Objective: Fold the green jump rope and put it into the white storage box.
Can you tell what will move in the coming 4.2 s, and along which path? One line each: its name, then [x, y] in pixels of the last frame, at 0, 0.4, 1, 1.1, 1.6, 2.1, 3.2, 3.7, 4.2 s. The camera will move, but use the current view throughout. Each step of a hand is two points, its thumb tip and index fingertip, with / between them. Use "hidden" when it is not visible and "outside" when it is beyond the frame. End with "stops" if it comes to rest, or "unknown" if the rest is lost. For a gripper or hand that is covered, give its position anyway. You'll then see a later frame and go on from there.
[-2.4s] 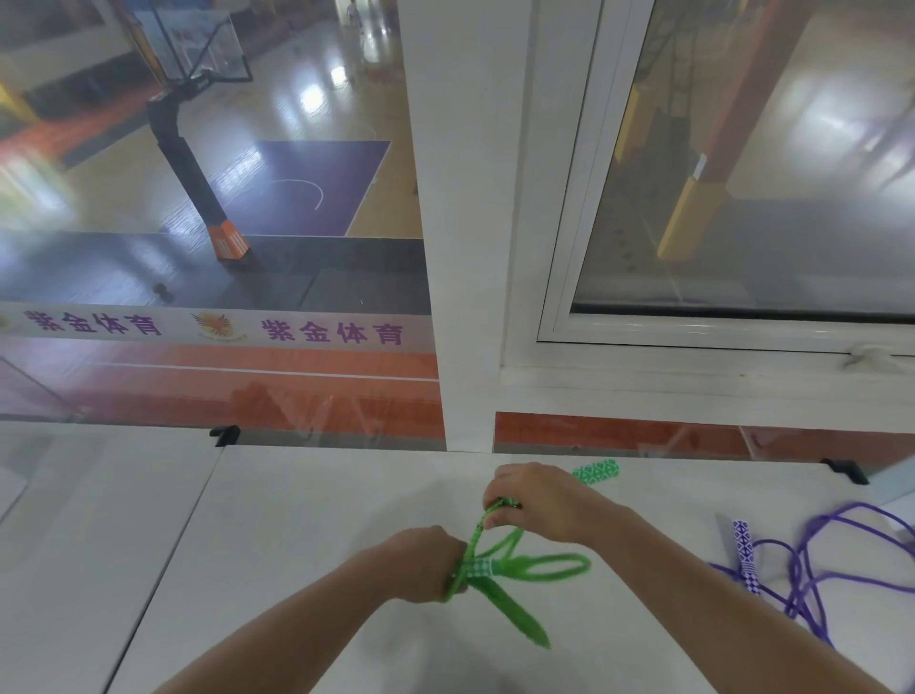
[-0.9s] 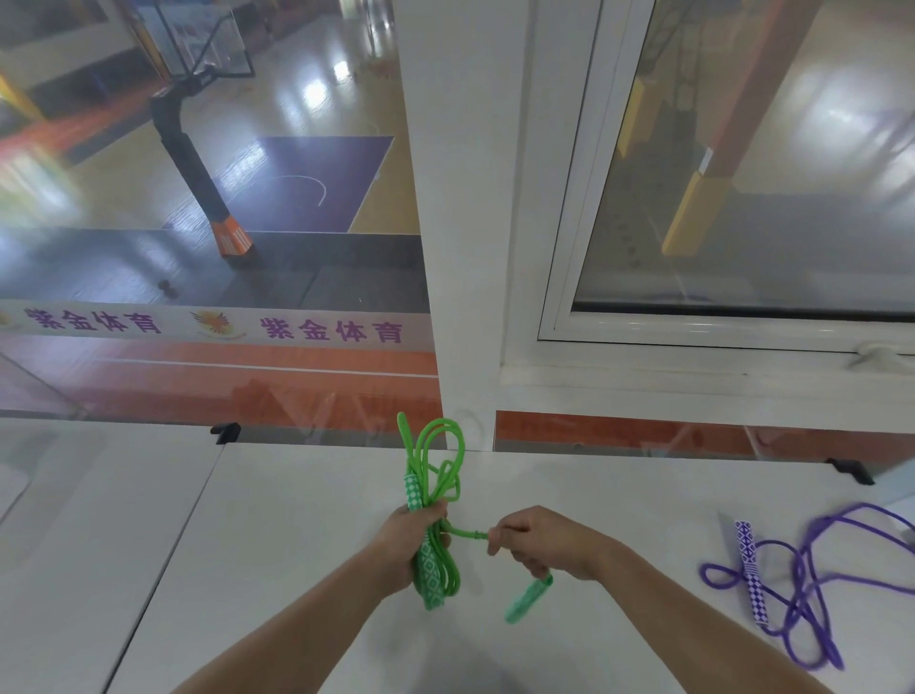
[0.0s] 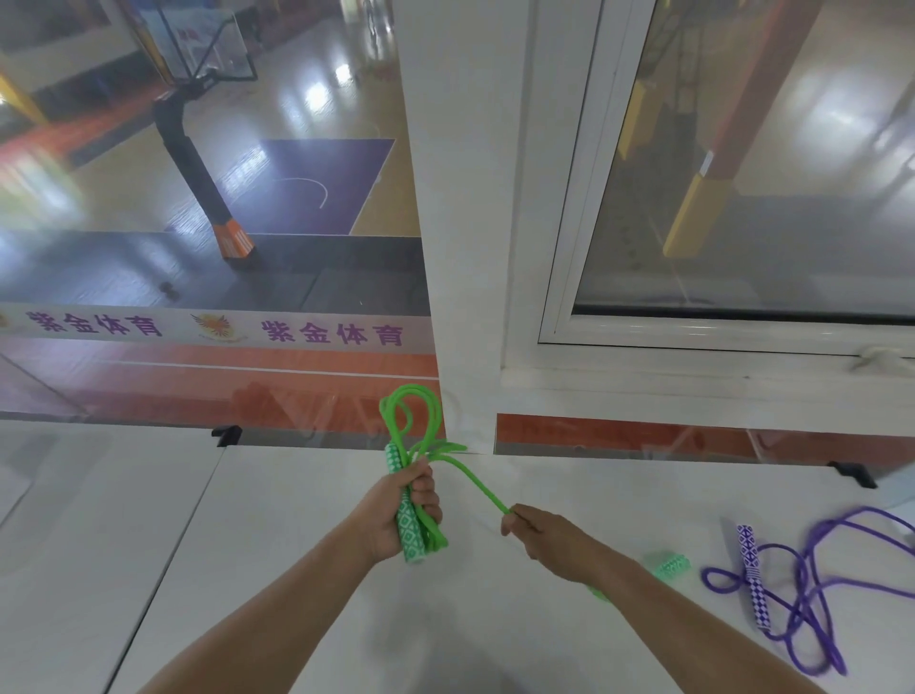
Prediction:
green jump rope: [415, 479] [456, 516] [474, 487] [449, 470] [468, 503] [483, 500] [489, 489] [440, 482] [437, 491]
left hand: [434, 466]/[425, 478] [431, 534]/[421, 526] [463, 501]/[452, 513] [450, 487]/[442, 501] [437, 525]/[441, 513] [482, 528]/[471, 532] [498, 515]/[489, 516] [447, 502]/[444, 505] [446, 515]/[446, 514]
right hand: [513, 518]/[506, 538] [488, 532]/[499, 540] [508, 505]/[503, 517] [508, 513]/[502, 533] [478, 544]/[502, 552] [515, 492]/[520, 512] [512, 493]/[529, 513] [526, 516]/[500, 512] [491, 529]/[480, 507]

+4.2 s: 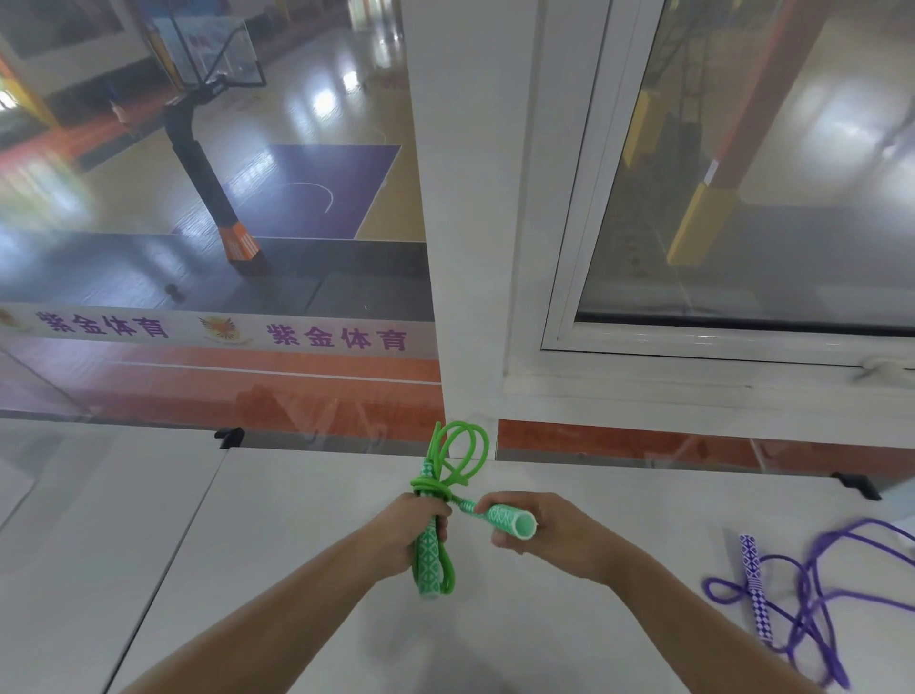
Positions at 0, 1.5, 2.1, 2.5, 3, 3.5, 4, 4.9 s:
green jump rope: [437, 497] [471, 501] [484, 499] [482, 502] [473, 512] [478, 523] [477, 531] [473, 545]
left hand: [446, 520]/[446, 519] [474, 517]/[470, 487] [486, 519]/[477, 455] [499, 514]/[482, 469] [476, 489]/[481, 484] [489, 502]/[485, 465] [485, 516]/[473, 448] [479, 523]/[495, 493]
right hand: [492, 535]/[480, 513] [489, 479]/[501, 520] [492, 464]/[502, 505] [492, 479]/[492, 499] [485, 498]/[487, 523] [488, 499]/[502, 524] [490, 507]/[512, 534] [488, 514]/[505, 505]

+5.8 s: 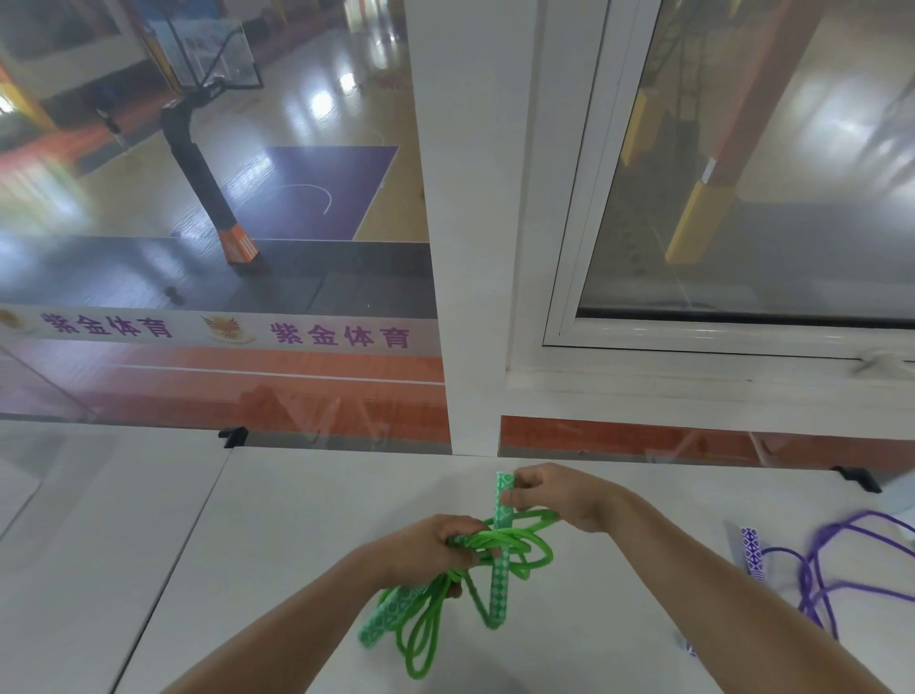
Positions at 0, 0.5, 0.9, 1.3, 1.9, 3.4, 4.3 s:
green jump rope: [465, 558] [435, 515] [444, 492] [449, 494] [414, 534] outside outside
left hand: [479, 558]/[496, 557] [441, 493]/[447, 481] [433, 466]/[433, 459] [440, 461]/[436, 455] [435, 527]/[411, 501] outside outside
right hand: [502, 491]/[504, 499] [553, 461]/[551, 469] [484, 534]/[469, 511] [452, 531]/[450, 506] [386, 596]/[395, 542] outside outside

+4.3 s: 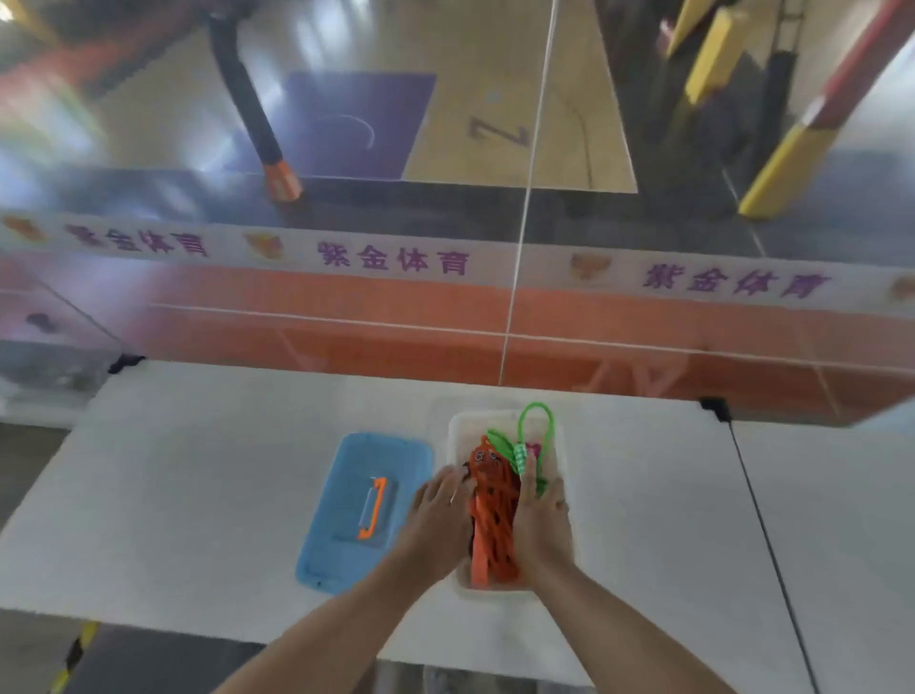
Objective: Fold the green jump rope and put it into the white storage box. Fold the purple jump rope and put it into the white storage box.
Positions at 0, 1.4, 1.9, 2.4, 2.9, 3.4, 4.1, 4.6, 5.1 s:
green jump rope: [526, 458] [521, 495] [527, 473] [527, 473] hidden hidden hidden hidden hidden
left hand: [464, 520]/[473, 498] [500, 518]/[492, 467] [726, 563]/[713, 554] outside outside outside outside outside outside
right hand: [515, 482]/[540, 466] [523, 492]/[526, 487] [817, 594]/[814, 604] outside outside outside outside outside outside

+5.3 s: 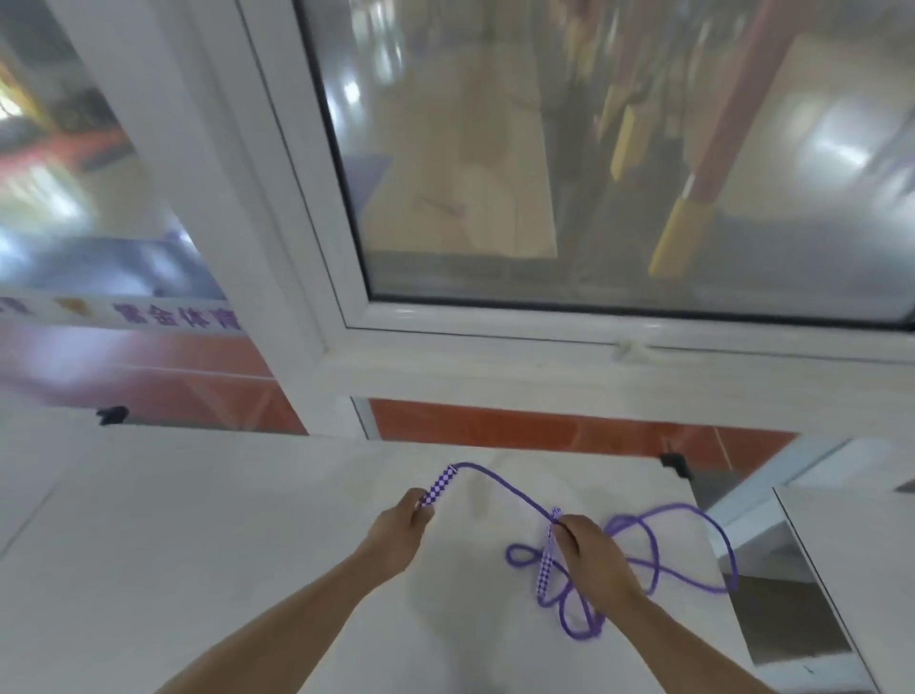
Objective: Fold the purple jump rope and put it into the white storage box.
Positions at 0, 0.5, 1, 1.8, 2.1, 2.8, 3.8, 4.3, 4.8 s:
purple jump rope: [572, 551] [524, 535] [525, 544] [483, 536] [494, 549] [454, 536] [443, 553] [438, 528] [421, 506]
left hand: [423, 501]/[425, 509] [398, 455]/[406, 457] [450, 490]/[459, 495] [386, 474]/[399, 478] [425, 503]/[440, 510] [392, 464]/[401, 479] [422, 496]/[420, 511] [433, 524]/[429, 533] [391, 478]/[395, 496]
right hand: [557, 528]/[552, 535] [469, 525]/[466, 530] [469, 505]/[461, 519] [477, 535]/[472, 546] [452, 514]/[444, 524] [461, 544]/[458, 556] [464, 538]/[460, 553] [459, 510]/[472, 528] [487, 511]/[480, 522]

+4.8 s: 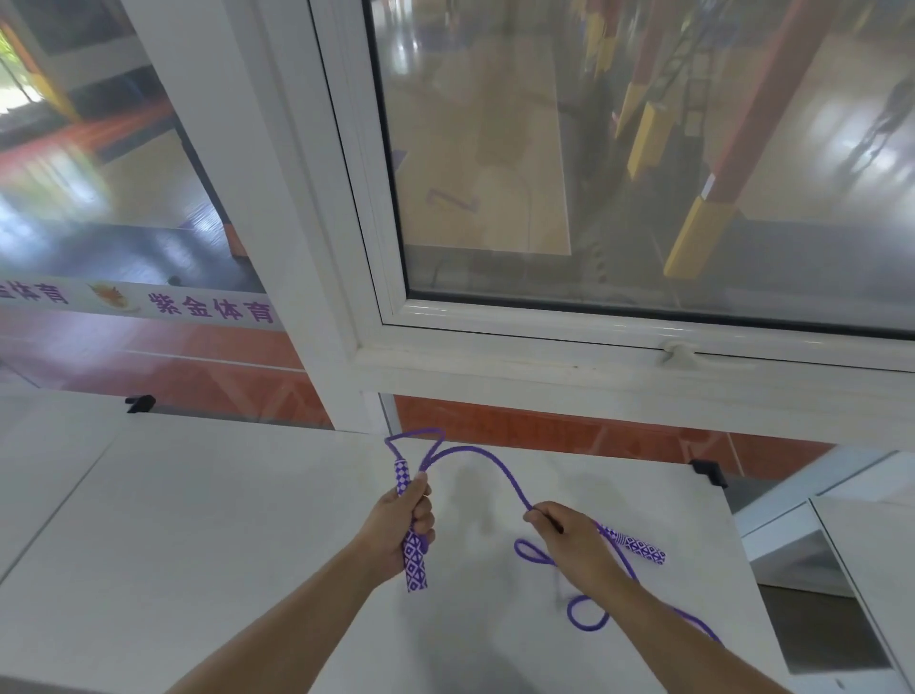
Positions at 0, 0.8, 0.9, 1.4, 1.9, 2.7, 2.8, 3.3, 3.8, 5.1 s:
purple jump rope: [457, 508] [454, 512] [455, 516] [455, 524] [415, 518] [427, 495] [416, 486] [377, 455] [373, 461] [357, 482]
left hand: [431, 479]/[435, 498] [445, 490]/[448, 502] [449, 495]/[458, 505] [466, 508]/[470, 528] [409, 471]/[406, 487] [442, 485]/[439, 502] [424, 470]/[424, 483] [380, 446]/[381, 456] [369, 449]/[370, 457] [365, 465]/[362, 477]
right hand: [529, 517]/[521, 527] [499, 550]/[494, 565] [498, 548]/[489, 561] [474, 537]/[470, 554] [505, 552]/[502, 567] [513, 517]/[520, 532] [524, 521]/[526, 533] [584, 549]/[585, 535] [628, 570]/[625, 562] [527, 533]/[518, 545]

